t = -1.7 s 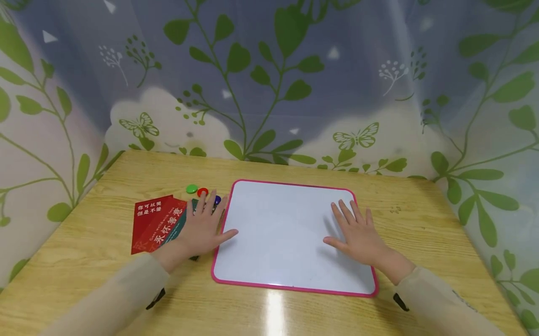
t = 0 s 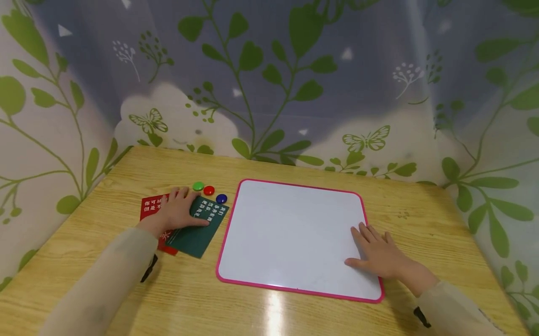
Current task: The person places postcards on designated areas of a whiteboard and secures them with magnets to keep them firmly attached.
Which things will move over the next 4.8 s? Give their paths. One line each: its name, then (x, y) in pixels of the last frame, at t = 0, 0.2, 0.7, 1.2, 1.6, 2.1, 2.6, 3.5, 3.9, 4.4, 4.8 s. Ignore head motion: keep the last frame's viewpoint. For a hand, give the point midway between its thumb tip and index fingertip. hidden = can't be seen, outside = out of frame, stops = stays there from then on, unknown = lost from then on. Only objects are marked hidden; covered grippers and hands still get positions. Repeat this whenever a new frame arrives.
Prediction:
dark green postcard: (199, 229) (199, 228) (198, 228) (191, 227) (188, 225) (214, 224) (242, 230) (251, 230) stops
left hand: (208, 205) (207, 204) (199, 198) (189, 195) (185, 192) (210, 190) (236, 196) (242, 199) (243, 198) (229, 188) (217, 188)

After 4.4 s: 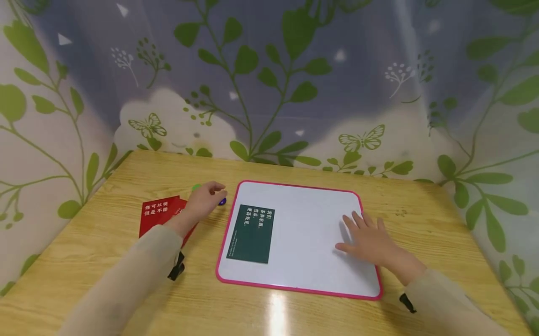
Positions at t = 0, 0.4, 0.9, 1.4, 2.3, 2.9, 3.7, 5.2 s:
round blue magnet: (221, 201) (221, 201) (221, 201) (221, 201) (220, 200) (221, 200) (236, 199) (252, 206)
left hand: (228, 189) (216, 190) (214, 196) (215, 198) (224, 199) (223, 199) (237, 200) (254, 204)
right hand: (336, 228) (311, 223) (270, 231) (257, 245) stops

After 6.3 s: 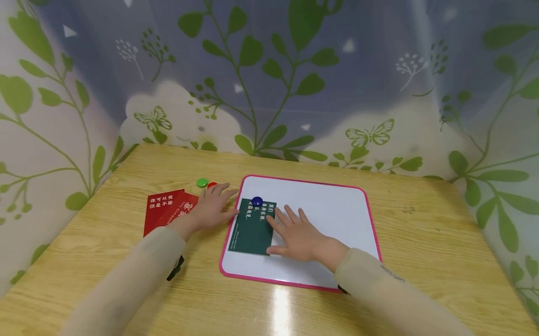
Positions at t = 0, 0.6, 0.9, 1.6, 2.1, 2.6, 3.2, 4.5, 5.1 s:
bright red postcard with large vertical lettering: (179, 210) (179, 210) (179, 210) (176, 220) (178, 219) (178, 220) (183, 219) (213, 214) (249, 207)
left hand: (241, 200) (211, 201) (200, 200) (193, 198) (194, 198) (195, 200) (188, 192) (207, 181) (237, 178)

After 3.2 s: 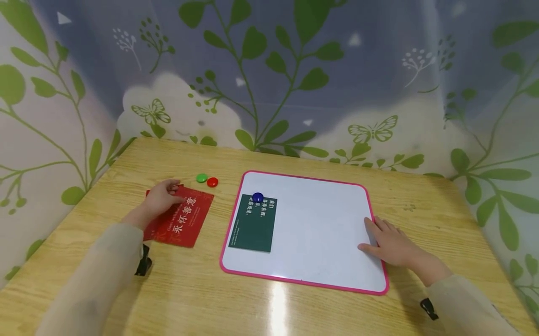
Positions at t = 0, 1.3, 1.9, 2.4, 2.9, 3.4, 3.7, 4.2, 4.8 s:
bright red postcard with large vertical lettering: (184, 217) (215, 211) (251, 205) (274, 211) (288, 217) (293, 222) (295, 223) stops
left hand: (187, 188) (207, 177) (237, 174) (259, 176) (275, 183) (281, 188) stops

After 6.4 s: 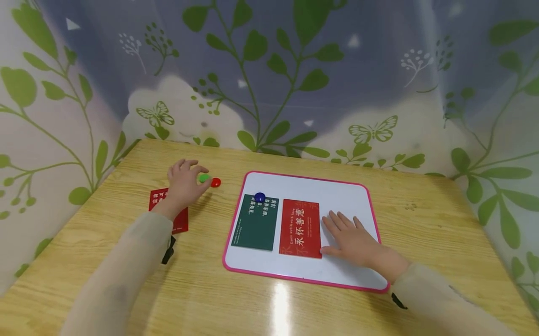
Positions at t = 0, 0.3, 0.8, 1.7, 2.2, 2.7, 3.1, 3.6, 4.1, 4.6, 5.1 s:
round red magnet: (216, 182) (216, 182) (216, 182) (216, 183) (220, 183) (243, 182) (268, 188) (285, 194) (295, 196) (301, 198) (299, 199)
left hand: (212, 176) (212, 177) (216, 180) (219, 183) (223, 183) (245, 183) (268, 188) (285, 193) (295, 196) (300, 196) (300, 198)
right hand: (320, 231) (311, 236) stops

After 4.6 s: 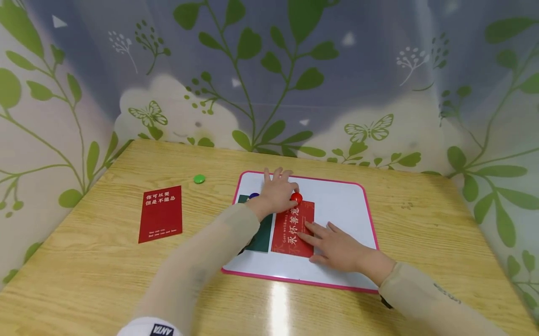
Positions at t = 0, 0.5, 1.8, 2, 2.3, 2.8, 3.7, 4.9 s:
dark red postcard with horizontal lettering: (161, 214) (161, 214) (161, 214) (161, 214) (161, 214) (155, 218) (160, 218) (200, 206)
left hand: (296, 197) (296, 198) (248, 195) (228, 194) (190, 194) (164, 196) (161, 192) (194, 174)

